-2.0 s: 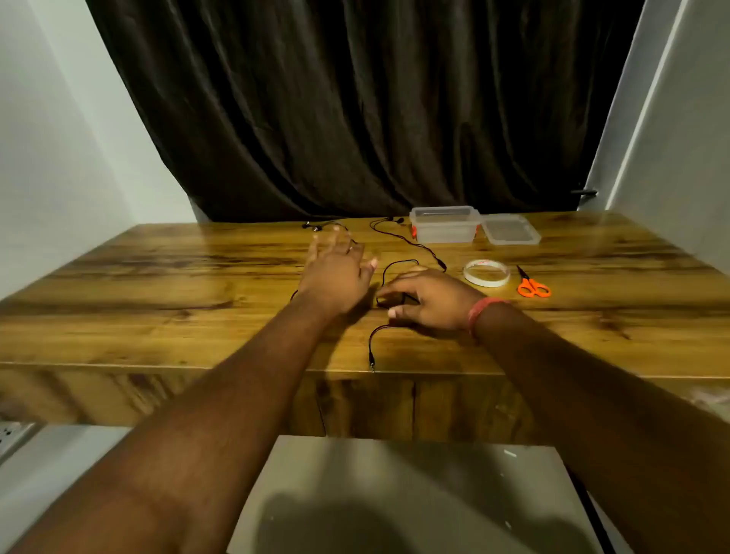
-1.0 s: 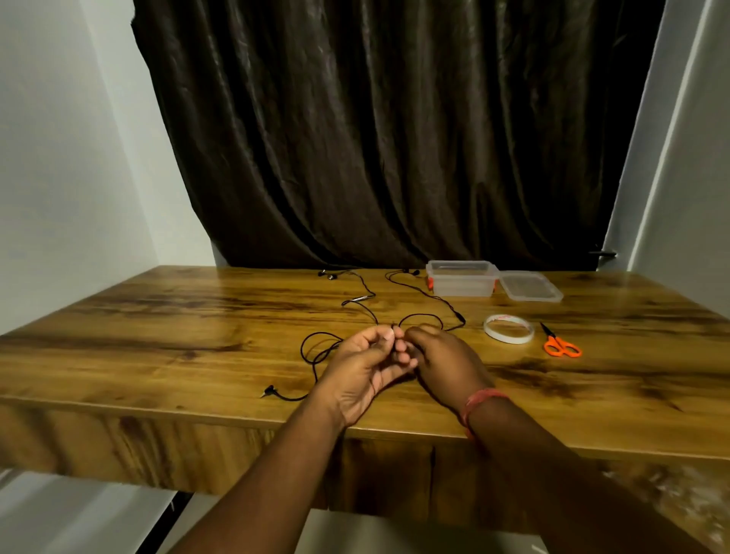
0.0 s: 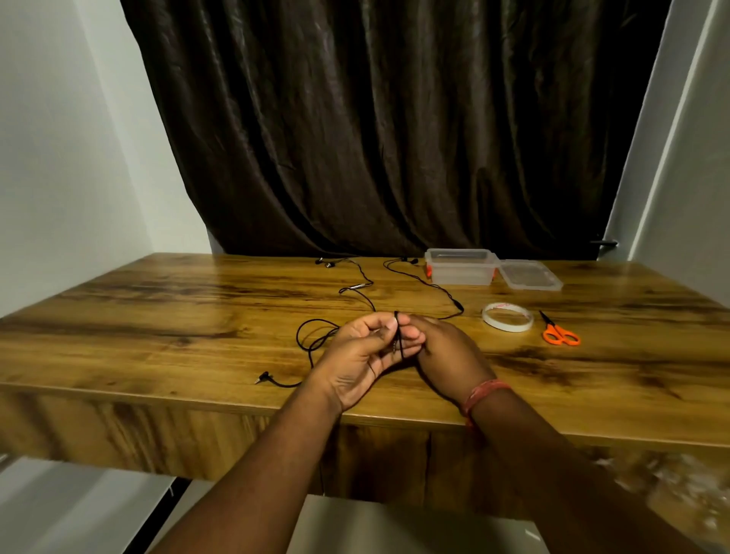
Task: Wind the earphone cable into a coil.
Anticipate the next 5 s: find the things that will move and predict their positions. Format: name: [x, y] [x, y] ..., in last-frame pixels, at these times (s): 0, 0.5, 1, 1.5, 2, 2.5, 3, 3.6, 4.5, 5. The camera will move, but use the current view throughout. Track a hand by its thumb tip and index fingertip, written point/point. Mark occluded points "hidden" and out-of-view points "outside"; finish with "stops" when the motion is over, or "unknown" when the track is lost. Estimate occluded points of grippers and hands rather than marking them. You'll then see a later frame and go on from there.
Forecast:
black wired earphones: [399, 331] [410, 322] [399, 338] [381, 320] [410, 350] [379, 316] [409, 347] [376, 317] [382, 316] [409, 349]
left hand: [399, 326]/[410, 324] [392, 322]/[401, 319] [398, 328]/[409, 330] [378, 313]/[388, 305] [409, 341]/[423, 343] [375, 311]/[385, 300] [408, 336]/[422, 342] [371, 311]/[381, 301] [377, 311]/[386, 300] [410, 339]/[424, 349]
right hand: [413, 341]/[395, 332] [395, 337]/[392, 339] [410, 333]/[401, 333] [390, 344]/[392, 348] [418, 315]/[419, 324] [390, 346]/[392, 352] [420, 316]/[419, 320] [392, 347]/[398, 355] [391, 341]/[395, 350] [416, 320]/[419, 324]

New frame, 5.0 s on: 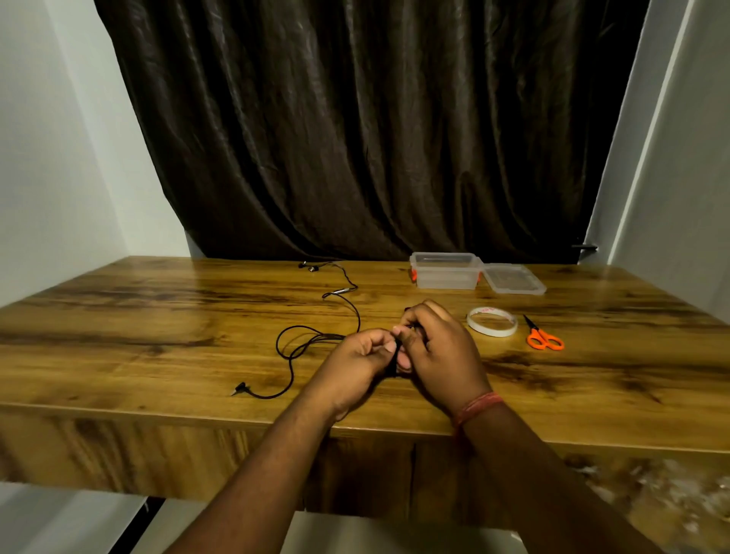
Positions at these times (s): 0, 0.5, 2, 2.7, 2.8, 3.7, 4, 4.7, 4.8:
black wired earphones: [394, 356] [367, 327] [376, 333] [360, 330] [373, 335] [395, 359] stops
left hand: [394, 346]/[409, 356] [359, 320]/[372, 310] [372, 327]/[384, 316] [352, 324]/[365, 318] [363, 330]/[375, 325] [386, 341]/[394, 339] [383, 337]/[386, 334] [378, 340]/[386, 334] [377, 342]/[387, 335]
right hand: [400, 326]/[403, 331] [382, 348]/[381, 356] [381, 350]/[380, 343] [401, 345]/[400, 341] [407, 346]/[404, 339] [393, 335]/[394, 333] [397, 330]/[399, 332] [392, 333]/[380, 329] [392, 334]/[384, 332]

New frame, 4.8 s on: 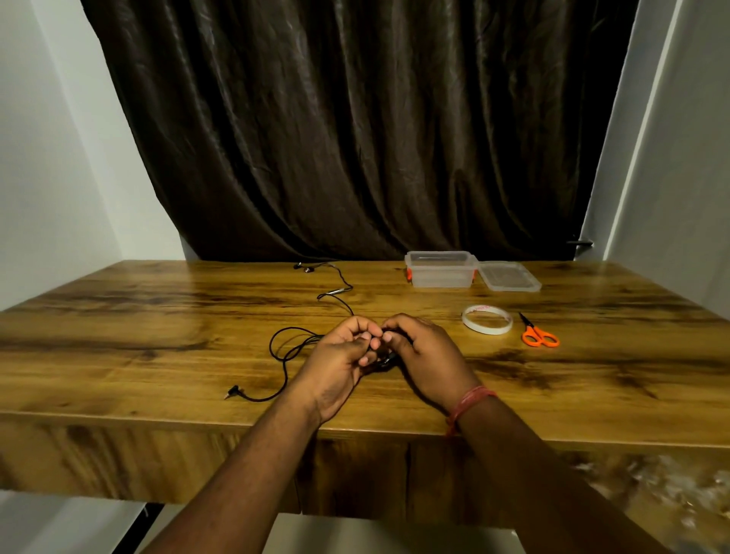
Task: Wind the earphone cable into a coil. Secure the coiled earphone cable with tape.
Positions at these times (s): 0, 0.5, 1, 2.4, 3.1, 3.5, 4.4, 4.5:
black wired earphones: [386, 356] [388, 352] [391, 357] [377, 338] [362, 320] [366, 319] [369, 334] [369, 334]
roll of clear tape: [487, 320] [487, 320] [487, 320] [480, 316] [402, 327] [401, 334] stops
left hand: [370, 343]/[380, 335] [375, 342]/[384, 340] [376, 351]/[382, 348] [344, 306]/[368, 328] [386, 331]/[372, 322] [390, 336]/[378, 326] [390, 336]/[383, 341] [391, 337]/[383, 340]
right hand: [386, 334]/[377, 332] [389, 329]/[392, 343] [390, 329]/[393, 345] [480, 327]/[484, 318] [413, 342]/[409, 338] stops

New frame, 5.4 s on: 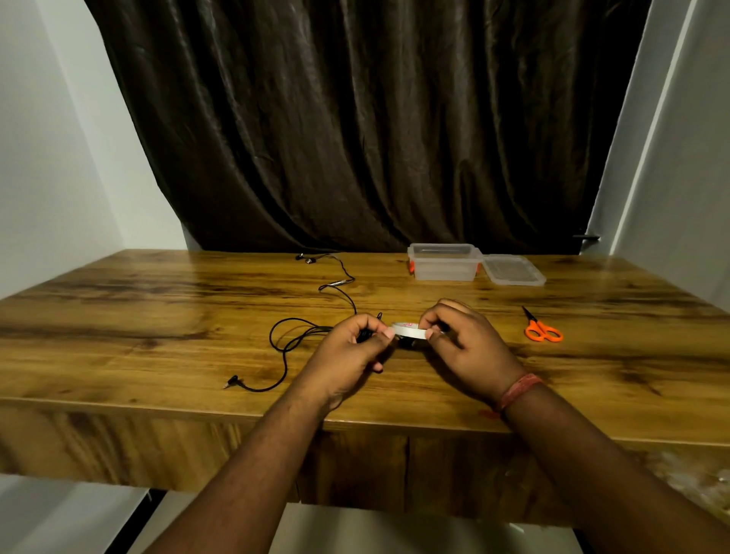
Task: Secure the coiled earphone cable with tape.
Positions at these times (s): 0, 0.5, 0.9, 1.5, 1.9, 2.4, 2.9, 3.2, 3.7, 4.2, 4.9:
roll of clear tape: [413, 332] [414, 336] [419, 337] [414, 341] [414, 341] [400, 362] [399, 363] [397, 363] [395, 365] stops
orange-handled scissors: [538, 327] [538, 327] [538, 327] [538, 327] [538, 327] [530, 316] [507, 339] [479, 343] [462, 322] [439, 330] [442, 325]
left hand: [391, 335]/[392, 338] [379, 328]/[384, 332] [363, 315]/[368, 316] [357, 310]/[362, 315] [358, 310]/[364, 317] [360, 314]/[366, 316] [361, 313]/[368, 317] [361, 312]/[368, 316] stops
right hand: [429, 331]/[422, 332] [432, 330]/[427, 337] [442, 331]/[435, 336] [440, 335]/[429, 336] [440, 331]/[429, 328] [532, 328]/[544, 322] [510, 339]/[519, 336] [486, 346]/[491, 338] [457, 343]/[453, 317] [458, 337]/[422, 325] [464, 329]/[430, 321]

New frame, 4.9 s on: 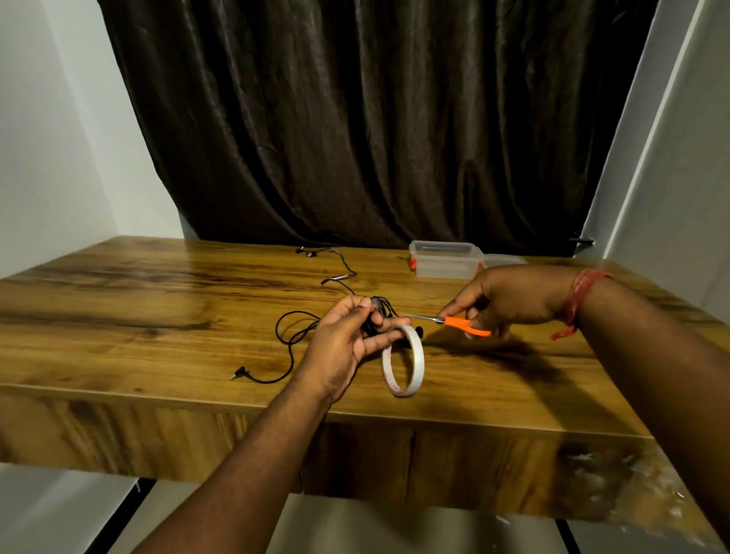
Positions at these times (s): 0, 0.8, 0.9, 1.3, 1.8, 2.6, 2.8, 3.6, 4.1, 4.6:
black wired earphones: [379, 315] [378, 314] [379, 314] [380, 314] [381, 312] [372, 316] [375, 318] [401, 338] stops
roll of clear tape: [403, 360] [404, 358] [404, 358] [404, 359] [408, 362] [459, 325] [458, 326] [485, 335] stops
orange-handled scissors: [454, 322] [525, 325] [527, 328] [535, 339] stops
left hand: [367, 303]/[377, 309] [366, 303]/[376, 310] [365, 303]/[376, 310] [367, 303]/[377, 310] [369, 302]/[378, 308] [360, 302]/[369, 307] [366, 304]/[373, 308] [400, 327]/[403, 331] [395, 327]/[398, 331] [392, 326]/[396, 331]
right hand: [472, 326]/[438, 318] [523, 328]/[531, 333] [521, 331]/[527, 338] [427, 307]/[428, 336] [402, 328]/[399, 342] [449, 329]/[456, 332] [446, 331]/[455, 331] [399, 332]/[397, 317] [411, 333]/[425, 327] [409, 336]/[414, 333]

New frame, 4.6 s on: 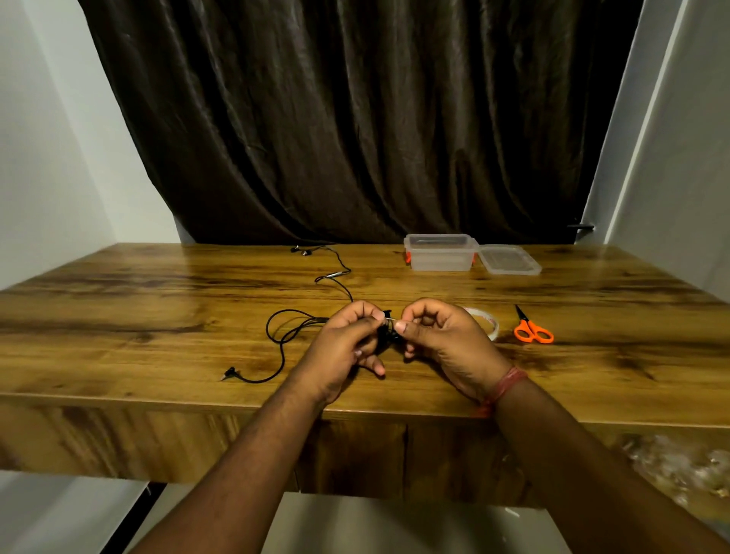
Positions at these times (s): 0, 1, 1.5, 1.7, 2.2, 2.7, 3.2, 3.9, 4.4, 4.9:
right hand: [396, 329]/[402, 327] [411, 311]/[411, 308] [395, 329]/[392, 324] [397, 332]/[392, 326] [400, 328]/[395, 323] [394, 333]/[391, 332] [390, 337]/[385, 331] [388, 348]/[379, 312] [397, 331]/[379, 305] [400, 327]/[389, 299]

